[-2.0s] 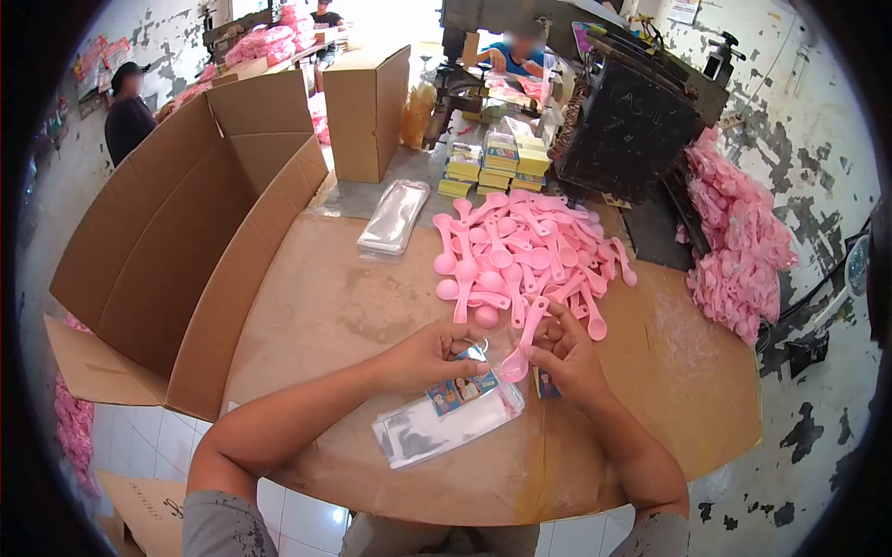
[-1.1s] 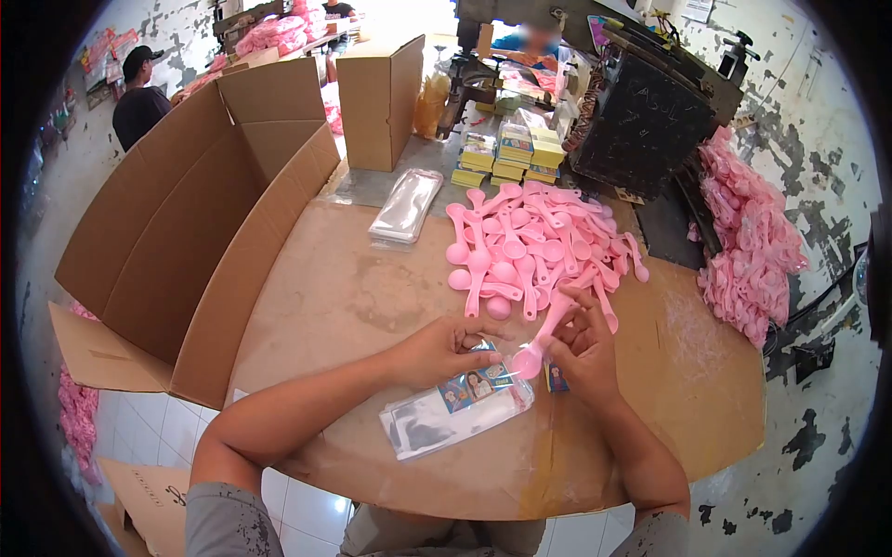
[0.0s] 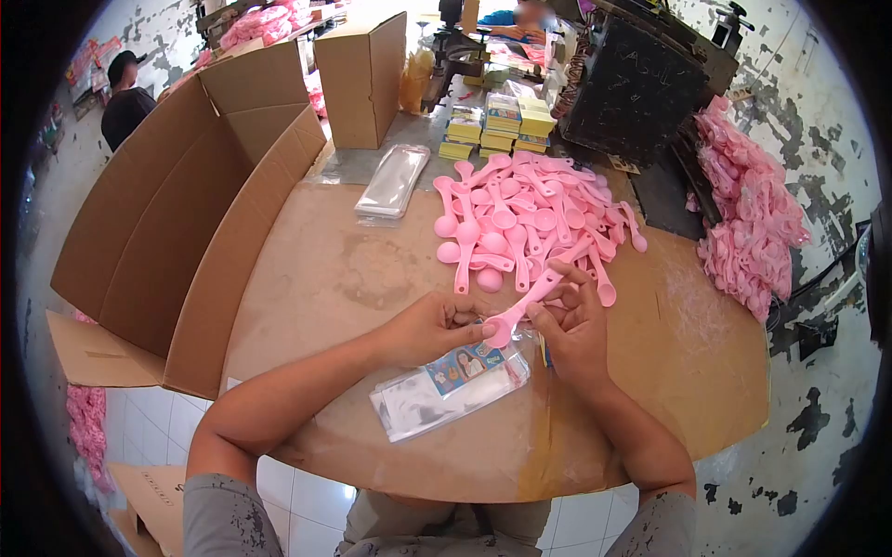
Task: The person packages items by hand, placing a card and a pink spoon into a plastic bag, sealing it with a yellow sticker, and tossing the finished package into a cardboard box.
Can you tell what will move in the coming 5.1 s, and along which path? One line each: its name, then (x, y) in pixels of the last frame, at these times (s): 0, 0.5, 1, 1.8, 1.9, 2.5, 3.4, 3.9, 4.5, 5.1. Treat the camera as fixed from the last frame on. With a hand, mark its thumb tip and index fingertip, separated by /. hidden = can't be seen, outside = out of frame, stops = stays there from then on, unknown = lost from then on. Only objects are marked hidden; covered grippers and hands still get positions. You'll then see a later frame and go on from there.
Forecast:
pink plastic spoon: (519, 311) (455, 364) (505, 362) (460, 395) (458, 396) (492, 384) (501, 380) (500, 382) (493, 383) (489, 387)
blue printed card with yellow back: (464, 365) (460, 365) (469, 368) (484, 373) (485, 374) (498, 350) (503, 340) (499, 342) stops
clear plastic bag: (472, 359) (463, 358) (485, 361) (484, 362) (486, 363) (500, 345) (503, 340) (499, 342) stops
left hand: (493, 332)/(504, 326) (493, 328)/(509, 321) (485, 338)/(508, 297) (495, 342)/(504, 276) (497, 347)/(508, 277) (496, 314)/(511, 289) (491, 308)/(505, 298) (485, 305)/(503, 300) (483, 307)/(499, 301) (472, 299)/(493, 307)
right hand: (529, 310)/(549, 261) (543, 310)/(531, 281) (550, 326)/(543, 313) (527, 302)/(520, 279) (524, 303)/(519, 282) (723, 317)/(721, 299) (527, 315)/(521, 300) (525, 311)/(520, 300) (527, 315)/(519, 306) (530, 319)/(518, 312)

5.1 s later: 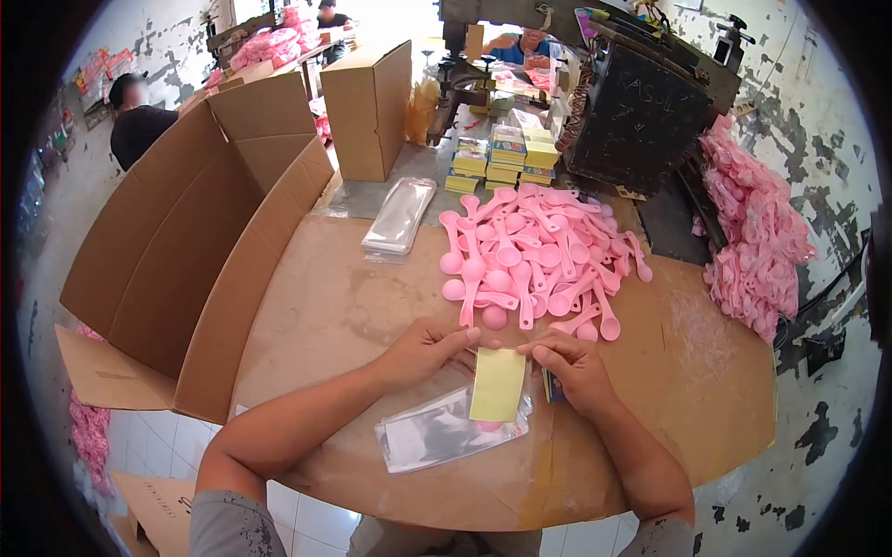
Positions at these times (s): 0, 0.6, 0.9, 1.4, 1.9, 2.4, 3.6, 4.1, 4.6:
pink plastic spoon: (491, 423) (495, 422) (496, 422) (502, 417) (510, 404) (251, 146) hidden hidden hidden
blue printed card with yellow back: (498, 384) (500, 383) (500, 382) (504, 377) (514, 363) (235, 174) hidden hidden hidden
clear plastic bag: (498, 384) (500, 383) (500, 382) (504, 377) (514, 366) (240, 166) hidden hidden hidden
blue printed card with yellow back: (552, 387) (552, 387) (552, 387) (552, 387) (552, 387) (552, 387) (529, 398) (554, 356) (526, 383)
clear plastic bag: hidden hidden hidden hidden hidden (454, 421) (457, 411) (463, 402) (465, 406)
left hand: (475, 339)/(496, 345) (482, 354)/(499, 344) (484, 357)/(502, 344) (483, 352)/(498, 336) (495, 355)/(505, 334) (272, 183)/(312, 164) (487, 374)/(487, 363) (493, 369)/(496, 344) (499, 377)/(505, 336)
right hand: (532, 358)/(520, 351) (530, 361)/(522, 349) (532, 359)/(523, 350) (520, 377)/(522, 332) (531, 365)/(534, 326) (580, 340)/(577, 320) (535, 386)/(531, 379) (558, 346)/(555, 329) (542, 368)/(538, 349)

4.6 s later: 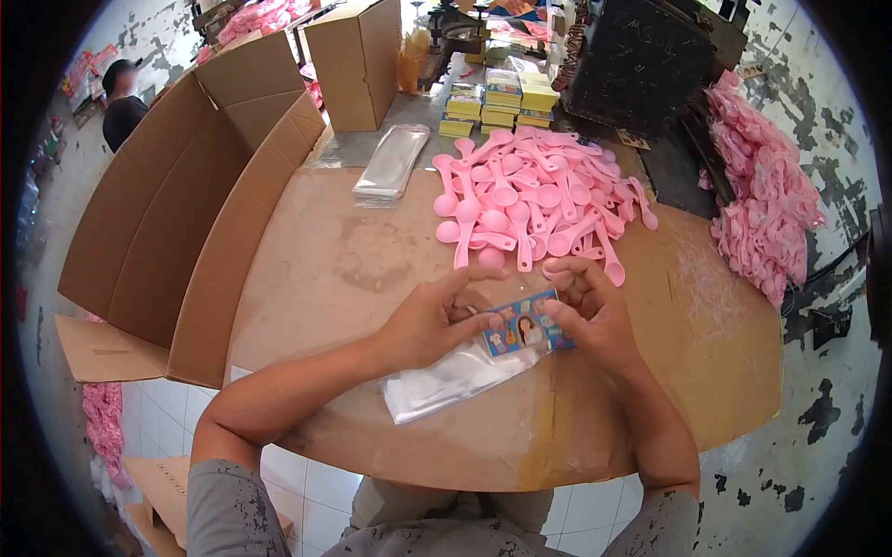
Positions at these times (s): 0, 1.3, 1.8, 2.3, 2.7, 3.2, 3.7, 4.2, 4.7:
pink plastic spoon: (610, 256) (561, 295) (541, 299) (474, 370) (502, 383) (465, 398) (435, 408) (445, 421) (499, 332)
blue printed card with yellow back: (523, 324) (481, 342) (480, 358) (473, 358) (468, 383) (460, 425) (441, 425) (459, 436) (479, 392)
clear plastic bag: (460, 354) (486, 338) (490, 350) (489, 346) (490, 362) (493, 385) (471, 396) (480, 405) (495, 362)
left hand: (495, 321)/(501, 277) (504, 331)/(518, 289) (505, 342)/(522, 308) (502, 338)/(522, 314) (501, 382)/(528, 323) (501, 344)/(525, 300) (502, 359)/(526, 320) (504, 365)/(527, 316) (501, 314)/(514, 284)
right hand: (542, 311)/(537, 290) (566, 289)/(571, 249) (548, 297)/(575, 248) (559, 309)/(549, 279) (568, 342)/(566, 333) (552, 300)/(563, 281) (553, 291)/(556, 273) (532, 335)/(534, 316) (730, 301)/(726, 279)

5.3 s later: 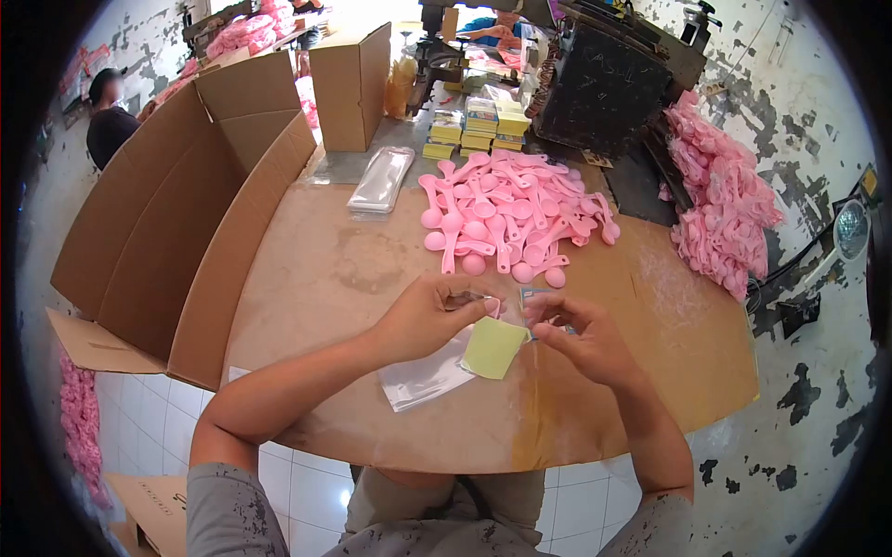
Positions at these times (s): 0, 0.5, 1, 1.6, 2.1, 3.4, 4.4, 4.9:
pink plastic spoon: (495, 309) (500, 305) (500, 312) (360, 203) (260, 125) hidden hidden hidden
blue printed card with yellow back: (493, 348) (507, 345) (503, 349) (499, 350) (262, 159) hidden hidden hidden
clear plastic bag: (495, 341) (507, 337) (504, 343) (502, 343) (260, 125) hidden hidden hidden
left hand: (494, 306)/(499, 302) (487, 306)/(497, 292) (485, 307)/(496, 300) (485, 306)/(495, 292) (245, 121)/(274, 99) (387, 250)/(375, 229) (456, 317)/(455, 300) (460, 323)/(460, 308)
right hand: (538, 325)/(531, 310) (535, 310)/(529, 303) (535, 316)/(526, 306) (526, 333)/(522, 298) (514, 525)/(494, 514) (441, 498)/(436, 481) (568, 320)/(567, 299) (553, 314)/(554, 284)

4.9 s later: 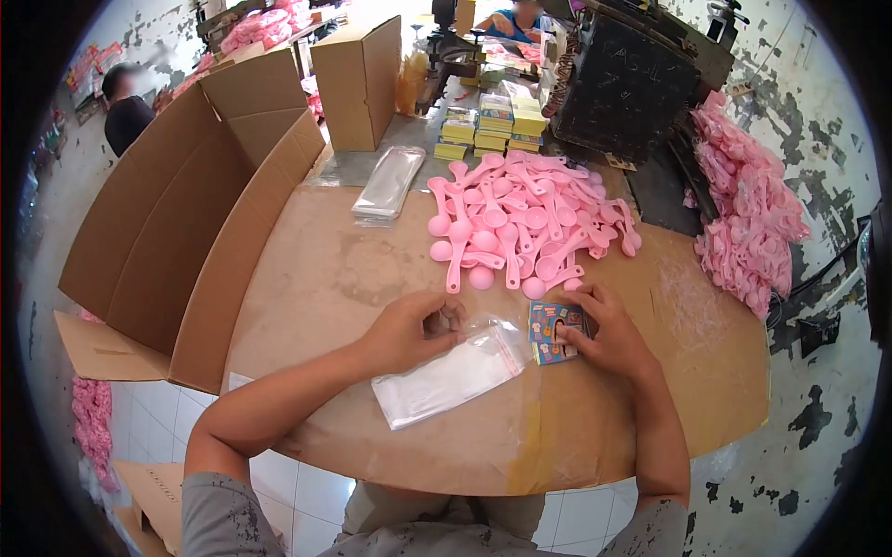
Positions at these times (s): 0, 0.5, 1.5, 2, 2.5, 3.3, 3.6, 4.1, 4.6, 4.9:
blue printed card with yellow back: (559, 333) (541, 316) (496, 323) (485, 329) (453, 346) (450, 354) (447, 361) (445, 365) (437, 367) (438, 376)
clear plastic bag: (449, 370) (442, 356) (437, 360) (451, 357) (468, 340) (464, 351) (465, 355) (466, 358) (459, 359) (460, 365)
left hand: (461, 344)/(462, 327) (462, 310)/(465, 312) (468, 324)/(476, 316) (472, 337)/(483, 312) (469, 325)/(483, 308) (472, 333)/(486, 309) (474, 341)/(489, 317) (474, 346)/(491, 323) (475, 347)/(492, 319) (475, 351)/(491, 334)
right hand: (562, 336)/(566, 303) (562, 309)/(565, 295) (528, 317)/(523, 291) (517, 315)/(521, 297) (555, 283)/(546, 261) (522, 331)/(513, 311) (523, 325)/(512, 308) (519, 325)/(512, 311) (518, 329)/(510, 318) (502, 324)/(490, 303)

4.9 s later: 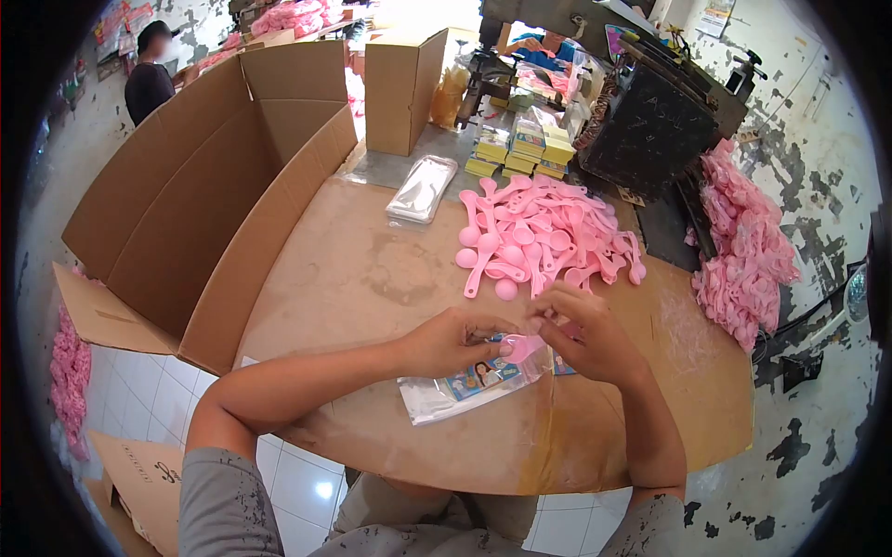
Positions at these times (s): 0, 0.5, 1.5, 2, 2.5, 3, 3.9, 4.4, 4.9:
pink plastic spoon: (538, 341) (485, 371) hidden hidden (462, 377) (486, 296) (486, 361) (501, 373) (496, 378)
blue printed card with yellow back: (479, 372) (479, 384) (493, 368) (490, 372) (478, 347) (485, 332) (488, 326) (499, 338) (500, 344)
clear plastic bag: (488, 366) (489, 373) (500, 354) (495, 361) (481, 339) (487, 325) (489, 320) (501, 336) (500, 343)
left hand: (507, 353)/(519, 339) (508, 350)/(530, 334) (507, 327)/(520, 312) (502, 334)/(509, 297) (495, 297)/(506, 262) (486, 277)/(496, 264) (490, 288)/(500, 287) (494, 302)/(501, 296) (500, 308)/(506, 304)
right hand: (538, 329)/(529, 310) (539, 364)/(526, 343) (543, 310)/(553, 302) (523, 315)/(529, 293) (686, 326)/(683, 330) (712, 341)/(714, 325) (717, 346)/(723, 328) (523, 337)/(526, 303) (523, 319)/(519, 305)

